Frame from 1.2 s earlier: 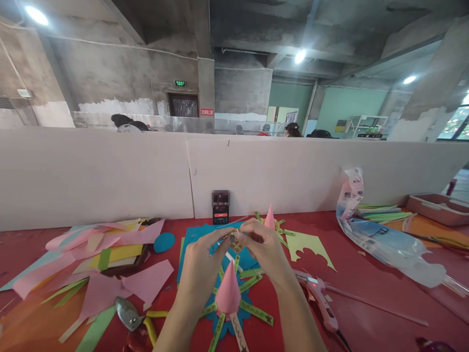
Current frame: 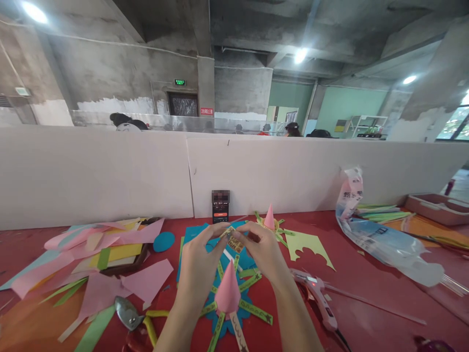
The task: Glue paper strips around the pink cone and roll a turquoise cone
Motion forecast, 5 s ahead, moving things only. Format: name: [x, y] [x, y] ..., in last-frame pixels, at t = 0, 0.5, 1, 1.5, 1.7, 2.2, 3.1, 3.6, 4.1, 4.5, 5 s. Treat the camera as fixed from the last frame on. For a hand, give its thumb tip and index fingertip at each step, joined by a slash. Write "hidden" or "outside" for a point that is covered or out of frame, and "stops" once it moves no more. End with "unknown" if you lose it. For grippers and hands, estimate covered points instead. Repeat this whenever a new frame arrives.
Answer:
yellow paper strip with markings: [234, 239] [233, 231] [230, 230] [230, 229] [230, 229] [232, 243] [230, 245] [243, 237] [222, 282] [224, 297] [235, 313]
left hand: [227, 235]/[229, 227] [223, 229]/[227, 229] [225, 230]/[225, 234] [225, 235]/[227, 240] [226, 233]/[227, 241] [228, 234]/[228, 242] [220, 227]/[220, 240] [201, 222]/[204, 229] [207, 225]/[212, 233] [221, 277]/[226, 284] [226, 321]/[238, 310]
right hand: [235, 232]/[233, 237] [238, 229]/[237, 236] [238, 230]/[237, 237] [236, 229]/[235, 233] [236, 229]/[234, 236] [234, 228]/[237, 241] [238, 225]/[241, 237] [243, 239]/[247, 251] [225, 279]/[223, 283] [229, 306]/[229, 311] [248, 310]/[242, 316]

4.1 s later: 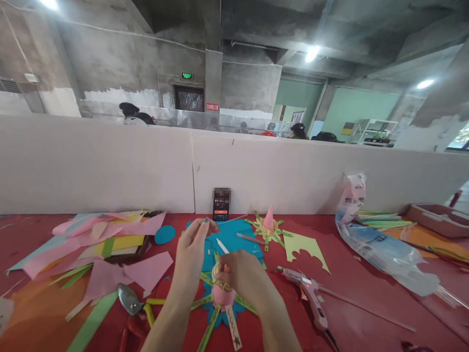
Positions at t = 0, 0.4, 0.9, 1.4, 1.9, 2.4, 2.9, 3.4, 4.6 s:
yellow paper strip with markings: [221, 279] [222, 293] [231, 308] [229, 308] [228, 306] [226, 304] [223, 297] [228, 295] [240, 301]
left hand: [210, 224]/[214, 232] [220, 274]/[224, 281] [222, 315]/[234, 305] [222, 312]/[230, 310] [223, 319]/[232, 309] [221, 308]/[224, 310] [215, 300]/[216, 293] [221, 303]/[222, 309] [222, 309]/[226, 311]
right hand: [223, 276]/[221, 279] [226, 302]/[225, 306] [243, 306]/[237, 311] [231, 310]/[233, 316] [229, 311]/[231, 316] [239, 300]/[240, 313] [234, 298]/[232, 321] [236, 298]/[239, 314] [249, 295]/[252, 305]

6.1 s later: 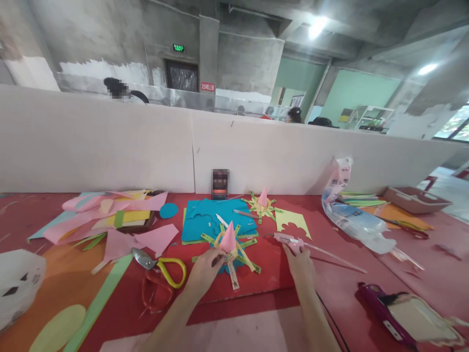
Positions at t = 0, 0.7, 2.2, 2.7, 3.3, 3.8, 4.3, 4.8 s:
pink hot glue gun: [294, 243] [291, 243] [265, 251] [263, 250] stops
right hand: [287, 245]/[299, 248] [280, 248]/[294, 248] [260, 257]/[268, 251] [258, 258]/[266, 252] stops

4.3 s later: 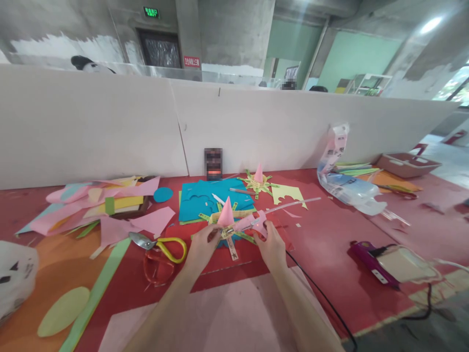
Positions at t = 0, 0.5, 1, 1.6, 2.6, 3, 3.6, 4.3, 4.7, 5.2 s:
pink hot glue gun: [257, 222] [258, 223] [304, 219] stops
right hand: [256, 230]/[261, 223] [256, 232]/[261, 225] [295, 223]/[307, 222] [263, 214]/[264, 210] [248, 228]/[242, 226] [247, 231]/[240, 230] [239, 235]/[237, 234] [234, 235]/[233, 230] stops

